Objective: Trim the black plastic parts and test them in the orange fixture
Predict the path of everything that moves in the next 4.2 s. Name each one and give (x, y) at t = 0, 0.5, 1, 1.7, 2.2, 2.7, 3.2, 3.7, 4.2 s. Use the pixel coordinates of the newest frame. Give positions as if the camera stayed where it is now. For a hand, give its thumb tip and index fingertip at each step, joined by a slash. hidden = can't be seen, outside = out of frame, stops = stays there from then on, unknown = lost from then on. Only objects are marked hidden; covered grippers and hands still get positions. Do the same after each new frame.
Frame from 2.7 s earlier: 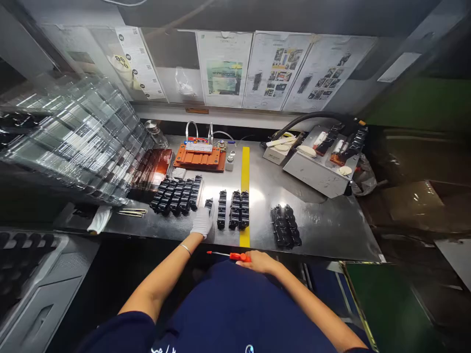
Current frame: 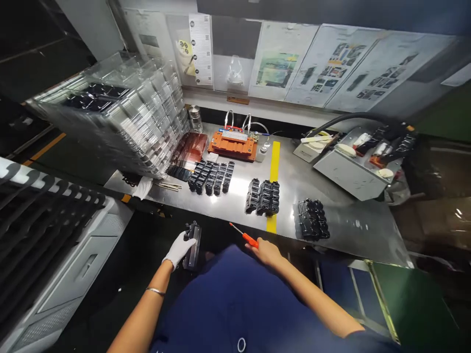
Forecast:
red air blow gun: (249, 239) (276, 232) (264, 228) (215, 246) (194, 250) (202, 247) (206, 241) (193, 255) (205, 235)
black plastic part: (192, 245) (221, 218) (246, 195) stops
black plastic part: (228, 177) (228, 177) (232, 188) (165, 255) (155, 261) (159, 257) (154, 255) (162, 241) (169, 246)
right hand: (246, 244)/(256, 246) (273, 236)/(277, 243) (263, 232)/(270, 236) (214, 260)/(229, 256) (191, 261)/(207, 258) (201, 253)/(218, 251) (202, 249)/(218, 247) (191, 263)/(207, 256) (202, 242)/(216, 241)

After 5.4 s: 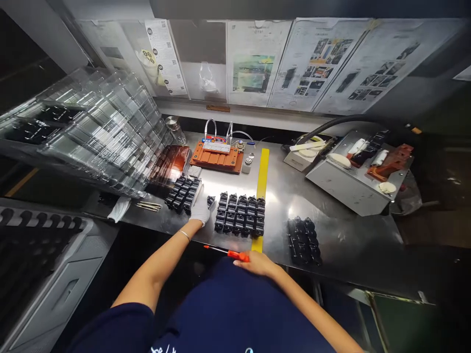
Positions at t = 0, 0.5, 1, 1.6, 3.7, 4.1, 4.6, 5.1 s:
red air blow gun: (235, 255) (181, 272) (135, 284) (148, 275) (213, 240) (199, 255) (146, 284) (136, 288)
black plastic part: (210, 204) (167, 240) (107, 289) (113, 267) (221, 211) stops
black plastic part: (191, 196) (191, 196) (191, 196) (191, 196) (196, 201) (175, 231) (143, 257) (100, 293)
right hand: (234, 262)/(244, 266) (178, 279)/(198, 275) (127, 295)/(155, 285) (139, 288)/(162, 282) (210, 247)/(222, 249) (194, 264)/(208, 264) (142, 295)/(162, 284) (130, 298)/(153, 284)

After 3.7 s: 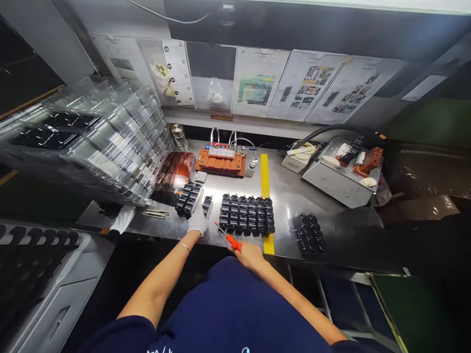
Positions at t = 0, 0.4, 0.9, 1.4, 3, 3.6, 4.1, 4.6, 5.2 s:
red air blow gun: (232, 241) (222, 256) (171, 293) (160, 298) (164, 273) (202, 265) (226, 251) (248, 240) (216, 258)
black plastic part: (206, 206) (187, 237) (157, 268) (112, 313) (124, 292) (159, 268) (223, 201) (227, 210) (227, 210)
black plastic part: hidden (209, 194) (209, 194) (209, 194) (209, 194) (209, 194) (218, 190) (218, 206) (218, 206)
black plastic part: (191, 200) (191, 200) (191, 200) (191, 200) (191, 200) (191, 200) (191, 200) (194, 194) (184, 246)
left hand: (205, 221)/(201, 211) (187, 249)/(182, 247) unknown
right hand: (231, 247)/(240, 249) (219, 265)/(230, 265) (169, 305)/(186, 291) (157, 309)/(177, 293) (159, 288)/(177, 276) (199, 275)/(210, 271) unknown

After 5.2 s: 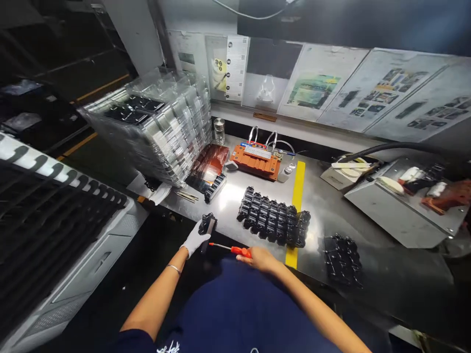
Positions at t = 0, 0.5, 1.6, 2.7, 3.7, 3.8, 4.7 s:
red air blow gun: (239, 251) (189, 268) (183, 270) (244, 255) (267, 257) (263, 256) (198, 262)
black plastic part: (208, 231) hidden (160, 252) (195, 243) (236, 202) stops
black plastic part: (215, 187) (215, 187) (215, 187) (215, 187) (219, 183) (224, 197) (153, 267)
right hand: (237, 257)/(249, 263) (187, 277)/(206, 273) (177, 278)/(197, 273) (240, 263)/(251, 268) (265, 262)/(272, 270) (261, 262)/(267, 268) (193, 276)/(210, 274)

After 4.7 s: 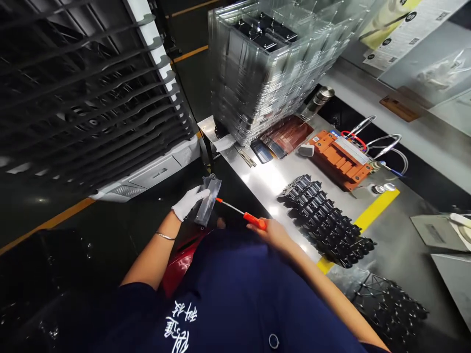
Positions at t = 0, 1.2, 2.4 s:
red air blow gun: (252, 220) (255, 219) (291, 224)
black plastic part: (208, 200) (203, 194) (243, 197)
left hand: (209, 191)/(211, 187) (204, 199)/(206, 190) (261, 197)/(254, 188)
right hand: (246, 228)/(258, 235) (248, 225)/(260, 234) (289, 227)/(294, 237)

